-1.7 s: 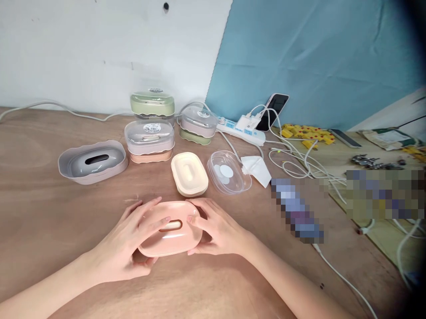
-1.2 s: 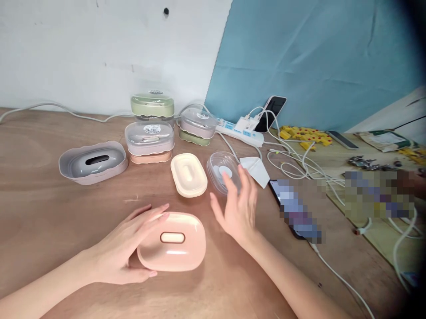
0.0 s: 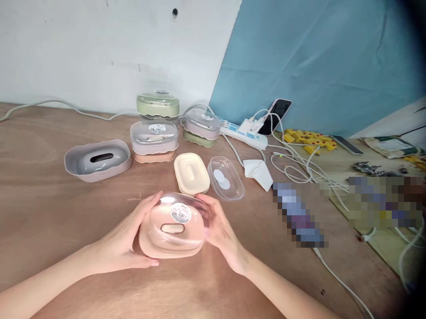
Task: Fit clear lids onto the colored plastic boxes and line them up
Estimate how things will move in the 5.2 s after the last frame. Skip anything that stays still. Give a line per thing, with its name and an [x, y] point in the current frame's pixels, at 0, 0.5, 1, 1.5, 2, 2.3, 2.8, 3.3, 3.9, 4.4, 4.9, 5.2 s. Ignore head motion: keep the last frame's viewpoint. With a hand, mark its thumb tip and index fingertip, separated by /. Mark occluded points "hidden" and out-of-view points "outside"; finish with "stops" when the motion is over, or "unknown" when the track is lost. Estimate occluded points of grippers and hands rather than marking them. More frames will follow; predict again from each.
pink oval plastic box: [171, 235] [171, 234] [170, 236] [170, 242] [170, 243] [168, 242] [168, 244] [160, 250] [124, 263] [104, 306] outside outside
clear lid with round sticker: [178, 218] [171, 227] [170, 232] [171, 238] [171, 239] [169, 237] [169, 240] [163, 245] [142, 254] [134, 273] [138, 293] [137, 253]
left hand: [158, 257]/[158, 195] [155, 257]/[162, 203] [154, 255]/[161, 209] [154, 270]/[162, 215] [155, 287]/[163, 215] [150, 267]/[162, 215] [150, 277]/[166, 215] [152, 284]/[149, 191] [147, 290]/[154, 197] [140, 303]/[162, 206] [150, 282]/[163, 220] [142, 235]/[146, 196]
right hand: [201, 228]/[198, 199] [192, 246]/[185, 208] [182, 262]/[170, 233] [184, 283]/[167, 248] [182, 276]/[168, 250] [179, 274]/[166, 249] [177, 278]/[165, 250] [178, 271]/[160, 248] [183, 276]/[159, 246] [185, 278]/[157, 248] [169, 279]/[153, 247] [175, 237]/[191, 201]

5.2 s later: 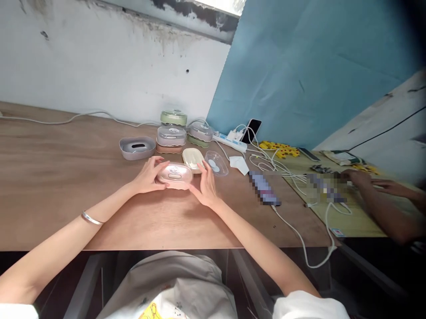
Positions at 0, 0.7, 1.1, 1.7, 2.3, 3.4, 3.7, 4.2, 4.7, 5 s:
clear lid with round sticker: [176, 172] [170, 165] stops
clear lid with round sticker: [217, 163] [217, 163] [217, 163] [217, 163] [217, 163] [213, 165] [209, 157] [197, 154] [179, 187] [179, 190]
lilac oval plastic box: [138, 147] [139, 147] [128, 148] [144, 150] [158, 185] [173, 192] [177, 195] [182, 196] [178, 196] [179, 199]
cream oval tray: [193, 159] [195, 159] [185, 153] [170, 172] [163, 194] [175, 202] [179, 204] hidden hidden hidden
left hand: [168, 185]/[171, 163] [139, 157]/[137, 151] [122, 146]/[120, 147] [133, 141]/[143, 150] [165, 176]/[161, 173] [176, 208]/[185, 182] [179, 209]/[189, 191] [181, 211]/[195, 201] [172, 179]/[172, 166] [178, 193]/[182, 180]
right hand: [188, 184]/[197, 164] [197, 175]/[194, 174] [193, 176]/[188, 175] [189, 187]/[181, 189] [193, 186]/[181, 175] [214, 171]/[213, 169] [216, 165]/[214, 166] [209, 166]/[215, 156] [191, 182]/[193, 184] [189, 187]/[188, 188]

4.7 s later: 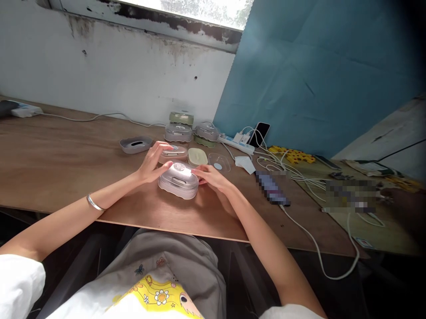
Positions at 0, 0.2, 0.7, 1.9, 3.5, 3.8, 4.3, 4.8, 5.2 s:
clear lid with round sticker: [180, 174] [180, 178] [184, 181] [173, 162] stops
lilac oval plastic box: [178, 183] [180, 186] [183, 189] [173, 168] stops
gray-lilac oval plastic box: [136, 145] [136, 145] [136, 145] [136, 143] [214, 166] [213, 170] [214, 175] [216, 177] [212, 177]
left hand: [172, 161]/[174, 150] [178, 177]/[184, 167] [178, 196]/[191, 173] [140, 152]/[138, 147] [209, 176]/[207, 165] [208, 178]/[207, 168] [206, 179]/[203, 174] [208, 182]/[205, 166] [208, 183]/[205, 168]
right hand: [192, 169]/[194, 173] [190, 173]/[189, 176] [192, 180]/[187, 175] [213, 172]/[210, 167] [210, 160]/[213, 154] [211, 168]/[211, 155] [211, 164]/[210, 158] [211, 164]/[210, 159] [208, 161]/[208, 159]

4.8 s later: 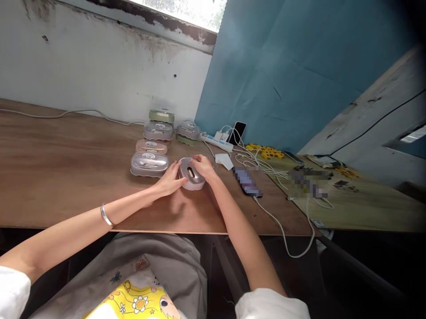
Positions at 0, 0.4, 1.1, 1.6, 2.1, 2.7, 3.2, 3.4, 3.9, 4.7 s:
clear lid with round sticker: hidden hidden [204, 164] [201, 153] [190, 169] [192, 171] [193, 172] [195, 173] [194, 176] [195, 180]
gray-lilac oval plastic box: [192, 174] [189, 174] [189, 174] [190, 174] [190, 175] [192, 176] [193, 178] [195, 178] [194, 180] [195, 185]
left hand: [187, 179]/[185, 164] [187, 180]/[184, 165] [188, 188]/[187, 170] [186, 186]/[181, 162] [186, 186]/[181, 162] [188, 188]/[184, 162] [190, 190]/[185, 163] [193, 191]/[185, 162] [195, 193]/[189, 168] [196, 195]/[200, 177]
right hand: [191, 161]/[190, 157] [187, 159]/[188, 157] [203, 166]/[200, 162] [209, 144]/[210, 141] [192, 157]/[193, 156] [189, 167]/[193, 154] [194, 171]/[192, 159] [194, 171]/[190, 162] [196, 196]/[195, 171] [198, 195]/[197, 178]

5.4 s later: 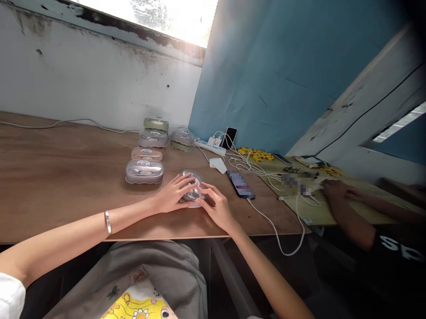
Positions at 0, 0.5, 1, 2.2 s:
left hand: [194, 203]/[200, 185] [189, 199]/[196, 181] [189, 198]/[195, 180] [200, 179]/[200, 173]

